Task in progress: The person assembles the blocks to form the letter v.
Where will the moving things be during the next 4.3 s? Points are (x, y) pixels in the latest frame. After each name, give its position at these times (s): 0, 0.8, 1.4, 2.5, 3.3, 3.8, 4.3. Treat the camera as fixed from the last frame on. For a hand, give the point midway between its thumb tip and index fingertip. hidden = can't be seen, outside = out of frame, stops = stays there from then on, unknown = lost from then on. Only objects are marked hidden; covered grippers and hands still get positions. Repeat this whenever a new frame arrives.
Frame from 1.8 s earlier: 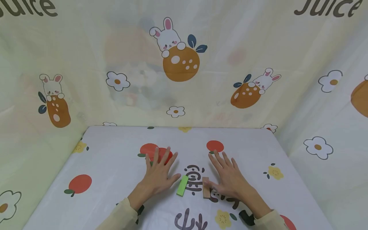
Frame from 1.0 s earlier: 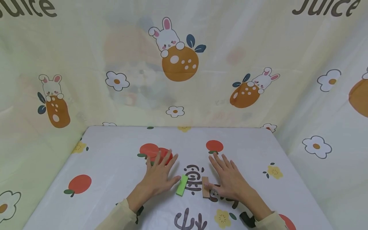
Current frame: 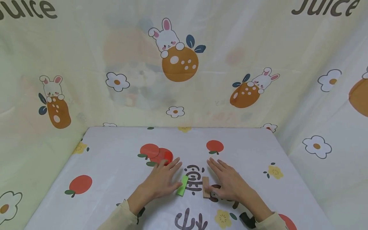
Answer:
left hand: (188, 171) (189, 175) (189, 180) stops
right hand: (211, 172) (211, 174) (211, 180) stops

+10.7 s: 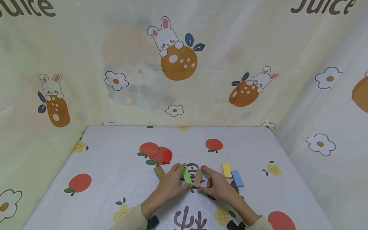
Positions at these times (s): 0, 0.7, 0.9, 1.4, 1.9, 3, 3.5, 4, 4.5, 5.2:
left hand: (194, 172) (201, 183) (204, 189) stops
right hand: (205, 176) (207, 176) (207, 176) (210, 174) (215, 169) (230, 163) (233, 165) (233, 168) stops

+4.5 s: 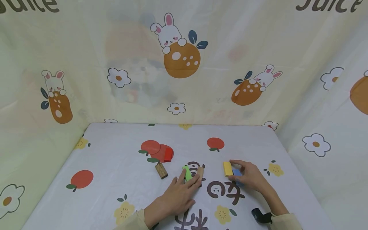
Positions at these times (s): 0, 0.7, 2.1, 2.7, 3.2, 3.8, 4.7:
yellow block: (228, 168) (228, 168) (225, 166) (221, 164) (217, 163) (213, 163) (212, 163)
right hand: (233, 169) (233, 169) (231, 167) (227, 163) (224, 163) (219, 163) (219, 163)

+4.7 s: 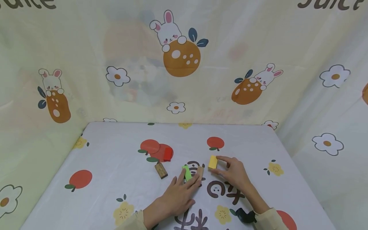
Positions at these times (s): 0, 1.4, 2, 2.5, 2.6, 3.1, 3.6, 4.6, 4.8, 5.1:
yellow block: (213, 163) (204, 159) stops
right hand: (219, 162) (210, 159) (209, 159) (209, 159) (209, 159) (209, 160) (210, 160) (210, 160) (211, 160) (213, 159)

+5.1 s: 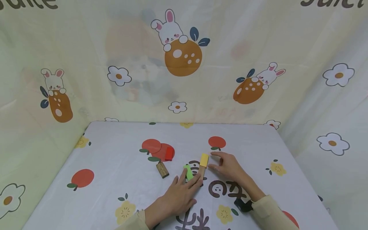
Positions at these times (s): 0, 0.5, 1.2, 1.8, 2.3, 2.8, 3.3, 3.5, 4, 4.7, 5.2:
blue block: (240, 173) (240, 173) (240, 173) (240, 173) (240, 173) (240, 173) (240, 176) (240, 176) (239, 174) (236, 170) (233, 168)
right hand: (215, 159) (220, 160) (229, 163) (237, 169) (242, 174) (244, 175) (244, 175) (244, 175) (244, 172) (241, 169) (238, 166)

